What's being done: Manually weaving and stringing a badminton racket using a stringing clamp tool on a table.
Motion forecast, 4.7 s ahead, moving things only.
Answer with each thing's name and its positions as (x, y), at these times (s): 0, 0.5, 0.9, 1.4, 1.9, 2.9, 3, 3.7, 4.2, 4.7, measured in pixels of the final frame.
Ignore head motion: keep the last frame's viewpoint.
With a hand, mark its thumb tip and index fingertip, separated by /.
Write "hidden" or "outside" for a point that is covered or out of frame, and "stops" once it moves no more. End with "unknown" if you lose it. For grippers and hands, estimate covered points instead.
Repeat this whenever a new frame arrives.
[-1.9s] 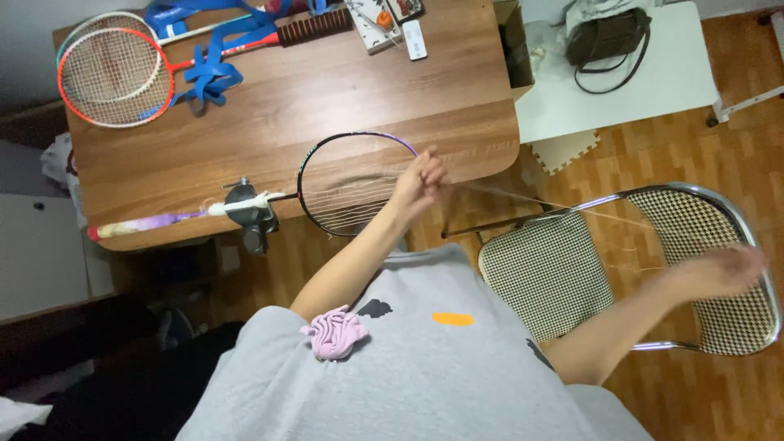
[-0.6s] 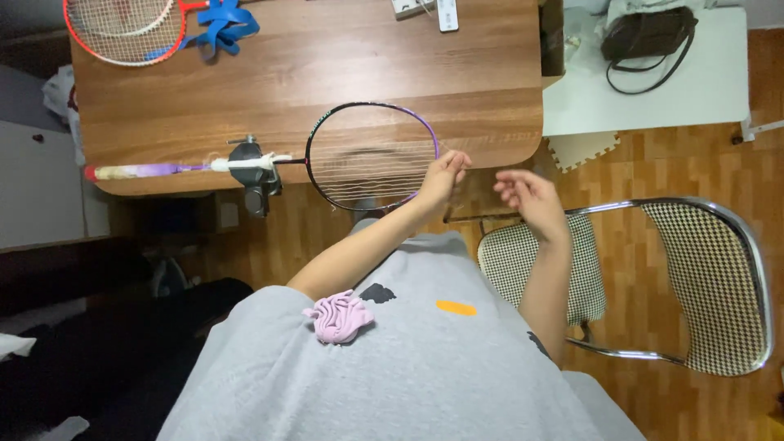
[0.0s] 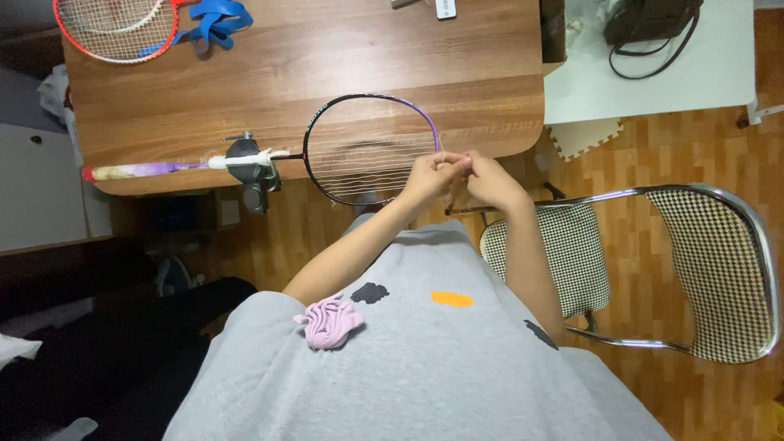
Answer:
thin white racket string: (458, 162) (453, 147) (453, 151) (448, 142) (445, 141) (446, 139) (445, 138) (445, 136) (440, 130) (437, 131)
left hand: (468, 163)/(468, 163) (470, 157)/(473, 162) (443, 144)/(451, 155) (456, 165)/(452, 169) (457, 169)/(453, 172) (459, 174)/(452, 179) (459, 174)/(452, 179) (458, 181)/(454, 183) (422, 134)/(422, 127) (426, 131)/(427, 128)
right hand: (471, 176)/(463, 163) (468, 178)/(460, 146) (464, 151)/(464, 146) (457, 125)/(456, 122) (448, 130)/(446, 127) (447, 131)/(449, 132) (446, 132)/(449, 133) (443, 133)/(445, 134) (450, 126)/(451, 126) (447, 127)/(449, 126)

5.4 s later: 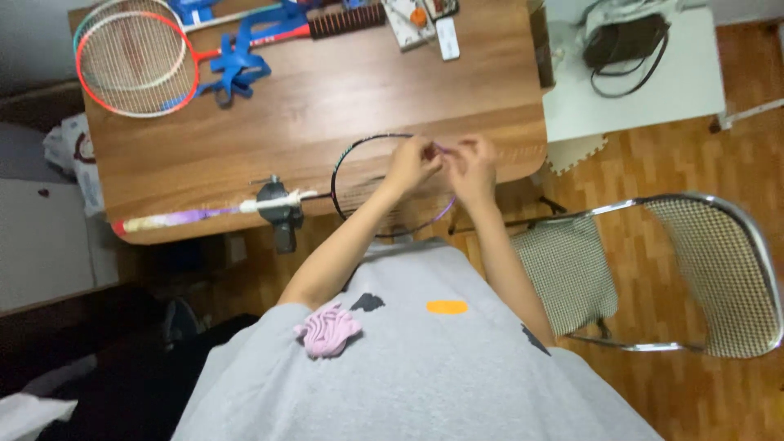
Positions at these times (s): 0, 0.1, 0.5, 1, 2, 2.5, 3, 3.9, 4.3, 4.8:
thin white racket string: (441, 152) (433, 153) (366, 162) (302, 195) (346, 175) (345, 175) (346, 169) (267, 232) (302, 225) (220, 241)
left hand: (440, 159)/(434, 155) (433, 159)/(426, 153) (359, 167)/(353, 164) (300, 199)/(299, 195) (332, 186)/(339, 167) (332, 187)/(340, 166) (338, 164)/(343, 167) (233, 224)/(239, 221) (279, 225)/(312, 238) (174, 269)/(178, 278)
right hand: (447, 156)/(450, 150) (438, 159)/(439, 153) (372, 163)/(371, 157) (309, 195)/(310, 191) (354, 171)/(363, 172) (352, 171)/(361, 171) (354, 170)/(359, 169) (290, 213)/(296, 214) (267, 227)/(270, 236) (230, 257)/(229, 271)

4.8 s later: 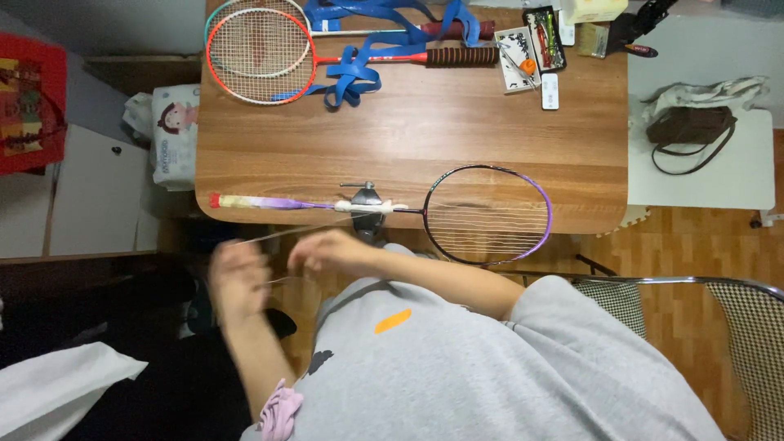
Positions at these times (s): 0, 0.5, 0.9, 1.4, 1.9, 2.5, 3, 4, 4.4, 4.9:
thin white racket string: (294, 230) (305, 253) (313, 257) (308, 254) (322, 265) (370, 256) (262, 251) (255, 240) (366, 267) (254, 273)
left hand: (240, 247)/(244, 257) (206, 279)/(217, 280) (272, 277)/(282, 260) (243, 289)/(257, 300) (284, 261)/(289, 262) (336, 234)/(342, 237) (143, 309)/(159, 311) (144, 281)/(147, 288) (349, 263)/(359, 274) (156, 276)/(183, 284)
right hand: (305, 247)/(298, 261) (407, 191)/(401, 202) (349, 286)/(333, 285) (370, 270)/(355, 256) (358, 245)/(360, 255) (363, 293)/(358, 281) (414, 184)/(394, 193) (430, 181)/(414, 180) (318, 367)/(320, 365) (392, 228)/(382, 223)

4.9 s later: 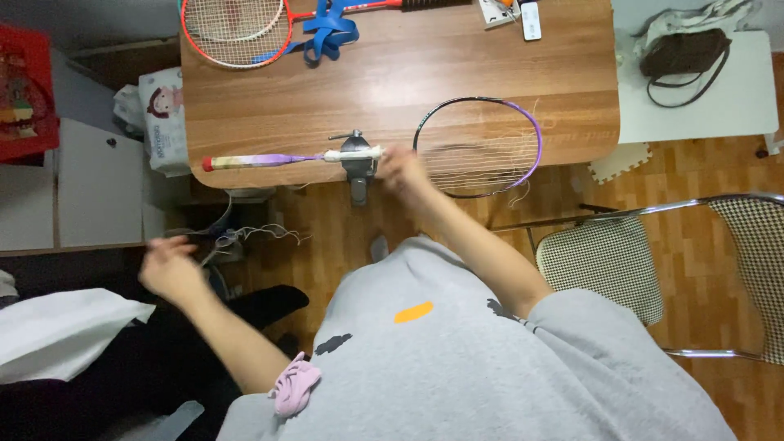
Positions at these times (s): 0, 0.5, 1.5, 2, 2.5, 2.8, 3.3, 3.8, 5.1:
thin white racket string: (251, 230) (267, 199) (257, 228) (364, 218) (307, 183) (382, 190) (417, 177) stops
left hand: (158, 240)/(185, 248) (172, 219)/(185, 237) (129, 251)/(139, 255) (360, 204)/(367, 201) (256, 194)/(263, 195) (314, 182)/(314, 155) (402, 127)/(402, 128) (399, 129)/(405, 129) (406, 128)/(409, 128)
right hand: (382, 175)/(372, 172) (377, 181)/(363, 171) (377, 188)/(367, 181) (340, 278)/(335, 281) (401, 148)/(393, 154) (432, 169)/(423, 179) (433, 197)/(424, 210) stops

